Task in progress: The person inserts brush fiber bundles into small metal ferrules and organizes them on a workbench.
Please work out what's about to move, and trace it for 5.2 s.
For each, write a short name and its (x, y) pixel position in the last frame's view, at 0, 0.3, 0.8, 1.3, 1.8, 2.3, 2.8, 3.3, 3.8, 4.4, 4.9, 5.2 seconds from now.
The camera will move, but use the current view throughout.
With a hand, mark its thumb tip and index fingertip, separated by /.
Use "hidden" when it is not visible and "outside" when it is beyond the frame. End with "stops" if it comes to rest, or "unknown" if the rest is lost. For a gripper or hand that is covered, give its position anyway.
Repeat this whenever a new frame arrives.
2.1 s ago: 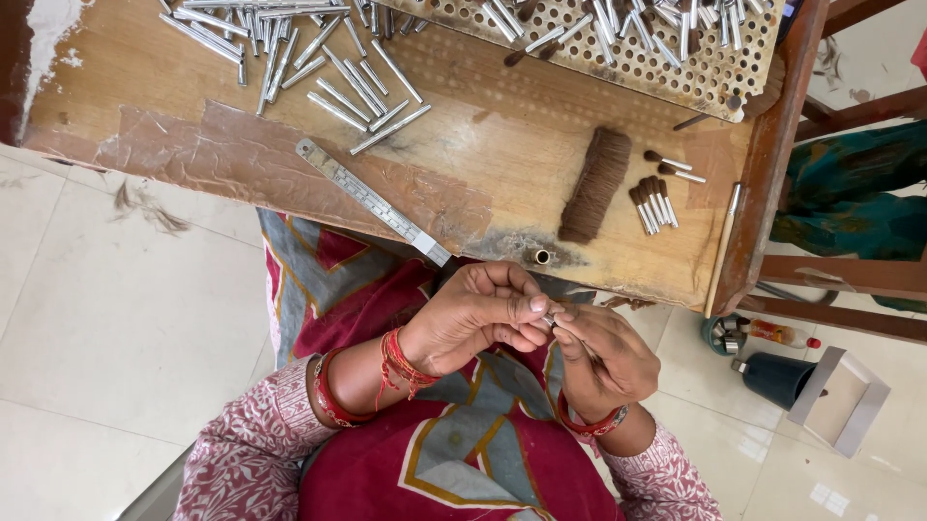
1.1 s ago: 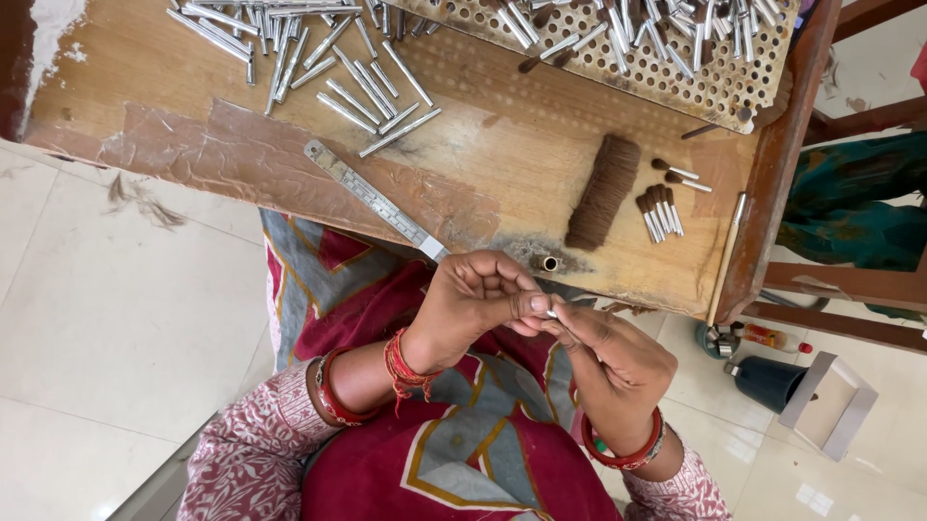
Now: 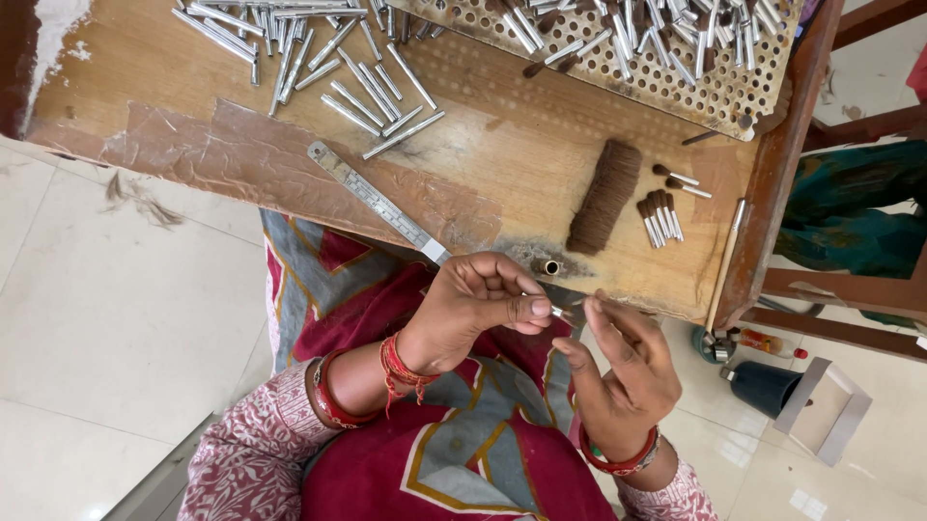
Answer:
small brush head with silver ferrule: (555, 310) (559, 306) (542, 299) (501, 232) (503, 233) (520, 233) (534, 246) (549, 254) (566, 288) (564, 293) (559, 286) (505, 291)
wooden stick with metal tip: (727, 262) (727, 262) (727, 262) (733, 237) (734, 238) (577, 302) (569, 309) (736, 260) (732, 246) stops
left hand: (534, 301)/(534, 292) (532, 299)/(532, 290) (539, 311)/(543, 289) (500, 238)/(513, 223) (503, 241)/(507, 227) (516, 240)/(514, 228) (533, 260)/(527, 252) (542, 274)/(545, 253) (556, 305)/(554, 286) (555, 309)/(557, 289) (527, 336)/(543, 325) (465, 314)/(459, 302)
right hand: (560, 338)/(588, 304) (544, 345)/(577, 300) (558, 320)/(570, 307) (708, 241)/(739, 222) (720, 251)/(758, 223) (576, 308)/(568, 278) (570, 308)/(563, 280) (725, 284)/(755, 241) (567, 299)/(570, 275) (579, 293)/(579, 282) (549, 307)/(549, 303) (510, 305)/(510, 284)

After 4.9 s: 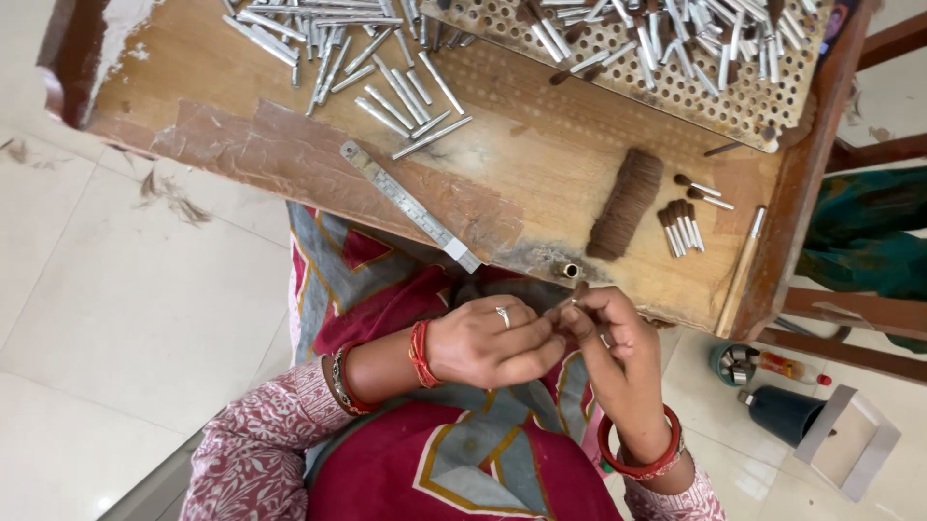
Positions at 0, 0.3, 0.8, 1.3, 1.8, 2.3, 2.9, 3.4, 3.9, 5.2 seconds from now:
small brush head with silver ferrule: (574, 298) (524, 299) (490, 277) (486, 278) (525, 296) (553, 306) (675, 279) (717, 199) stops
small tuft of brown fibers: hidden hidden hidden hidden hidden hidden hidden hidden (616, 264) (599, 281)
left hand: (540, 344)/(557, 334) (481, 319)/(475, 307) (422, 273)/(441, 239) (428, 274)/(443, 242) (512, 312)/(511, 297) (547, 324)/(546, 311) (605, 277)/(612, 260) (617, 233)/(623, 228) (623, 233)/(628, 221) (593, 222)/(584, 206)
right hand: (563, 318)/(563, 314) (525, 314)/(526, 292) (496, 295)/(497, 275) (492, 299)/(488, 277) (523, 322)/(547, 314) (570, 309)/(568, 291) (691, 278)/(697, 276) (639, 304)/(624, 269) (649, 291)/(637, 261) (607, 298)/(603, 277)

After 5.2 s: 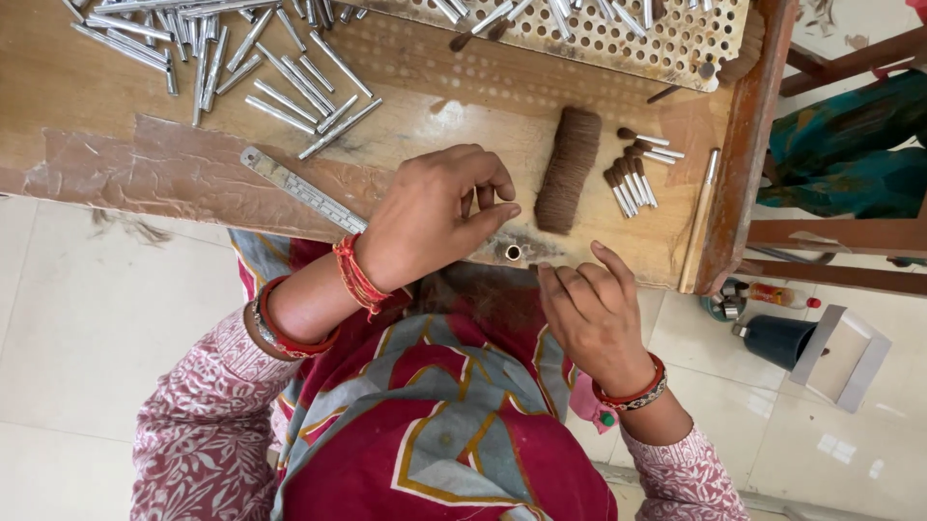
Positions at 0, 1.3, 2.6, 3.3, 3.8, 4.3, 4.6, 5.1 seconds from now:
small brass cup mould: (513, 253) (513, 253) (513, 253) (513, 253) (523, 270) (523, 271) (518, 277) (519, 282)
small tuft of brown fibers: (539, 266) (565, 259) (525, 306) (525, 322) (538, 278) (526, 265) (519, 277) (518, 283)
left hand: (513, 211)/(500, 196) (557, 234)/(564, 223) (514, 312)/(518, 306) (511, 318)/(510, 322) (505, 279)/(516, 258) (504, 282)/(518, 260) (503, 289)/(507, 239) (499, 295)/(512, 237)
right hand: (551, 282)/(542, 263) (564, 277)/(561, 262) (541, 320)/(538, 305) (533, 328)/(534, 315) (550, 279)/(549, 268) (529, 284)/(532, 265) (519, 303)/(532, 262) (516, 300)/(529, 268)

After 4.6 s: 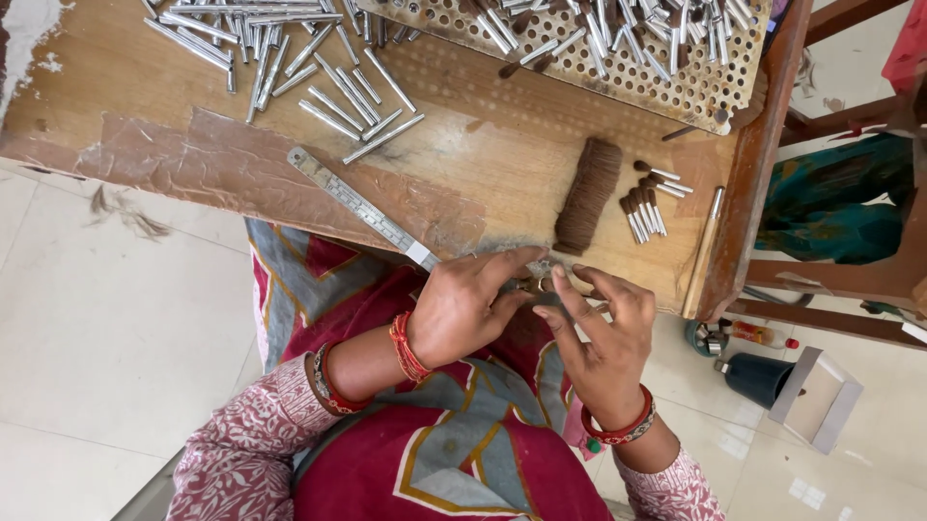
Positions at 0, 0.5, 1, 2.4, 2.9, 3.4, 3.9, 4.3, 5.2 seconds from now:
long stack of nested silver ferrules: (384, 139) (384, 139) (389, 137) (517, 242) (542, 303) (562, 331) (545, 317) (535, 345) (523, 309)
left hand: (526, 295)/(536, 247) (522, 300)/(542, 245) (363, 166)/(349, 152) (467, 259)/(481, 234) (516, 328)/(514, 309) (537, 347)/(535, 351) (517, 337)/(526, 353) (517, 365)/(513, 383) (501, 332)/(520, 338)
right hand: (540, 309)/(558, 270) (538, 306)/(554, 276) (545, 278)/(553, 264) (546, 285)/(562, 251) (545, 311)/(545, 299) (572, 331)/(574, 323) (634, 320)/(621, 296) (747, 330)/(719, 345) (587, 309)/(549, 297)

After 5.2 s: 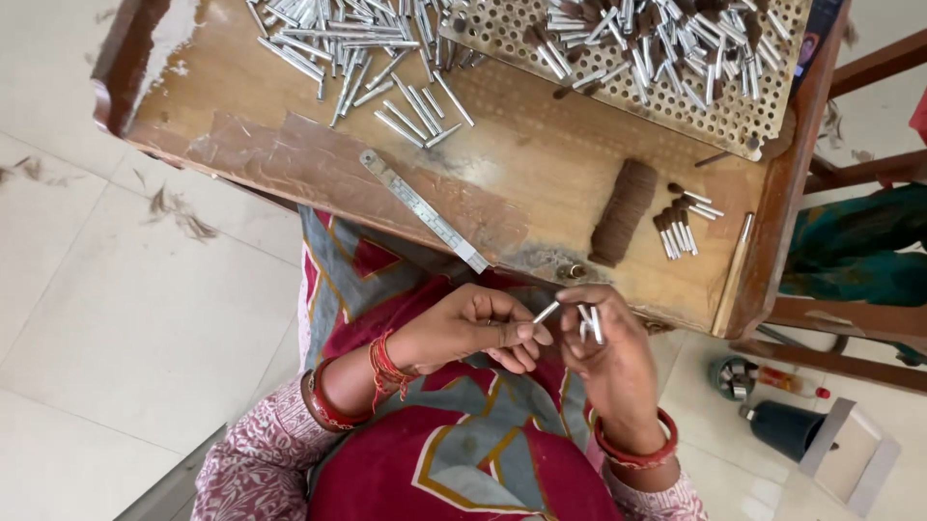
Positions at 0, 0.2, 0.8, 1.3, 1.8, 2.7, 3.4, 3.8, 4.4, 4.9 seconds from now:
long stack of nested silver ferrules: (545, 314) (539, 329) (549, 331) (458, 180) hidden hidden hidden hidden hidden hidden
left hand: (525, 329)/(542, 337) (525, 343)/(531, 355) (529, 347)/(528, 362) (448, 195)/(447, 184) (387, 144)/(391, 142) (438, 176)/(443, 154) (393, 146)/(404, 133) (398, 152)/(398, 139) (413, 165)/(415, 144) (414, 170)/(427, 152)
right hand: (607, 310)/(571, 300) (559, 320)/(545, 321) (571, 322)/(558, 326) (523, 205)/(523, 193) (494, 195)/(488, 152) (499, 176)/(486, 159) (478, 168)/(473, 156) (442, 159)/(446, 146) (482, 172)/(486, 161) (476, 163)/(477, 154)

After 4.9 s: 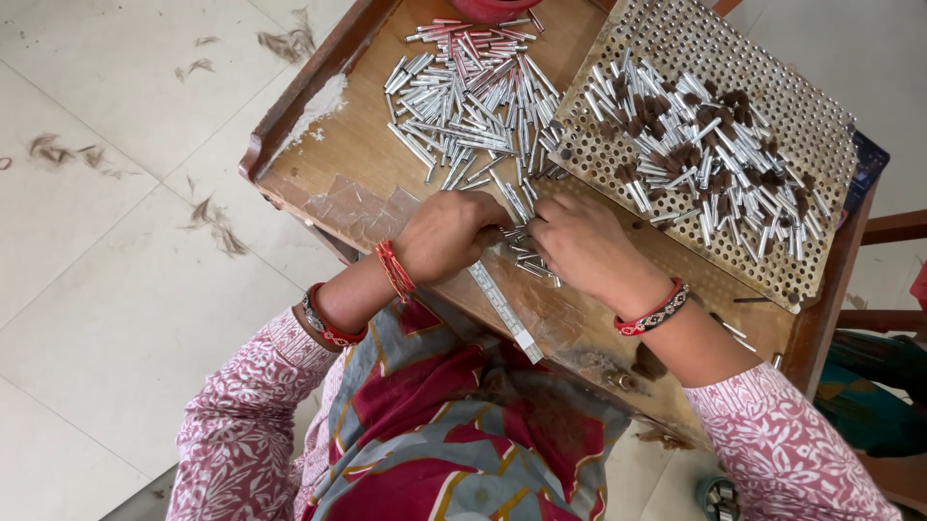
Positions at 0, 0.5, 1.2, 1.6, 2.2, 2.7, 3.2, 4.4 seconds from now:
stack of nested silver ferrules: hidden hidden (519, 233) (548, 294) (579, 354) (566, 366) (574, 363) hidden
left hand: (490, 238)/(505, 226) (495, 241)/(496, 233) (510, 230)/(502, 215) (543, 295)/(564, 293) (570, 358)/(579, 360) (568, 358)/(580, 340) (560, 363)/(570, 348) (528, 195)/(532, 185)
right hand: (542, 248)/(545, 240) (554, 265)/(566, 253) (538, 241)/(547, 235) (596, 309)/(594, 289) (616, 337)/(595, 335) (596, 346)/(586, 355) (592, 350)/(586, 357) (592, 271)/(591, 254)

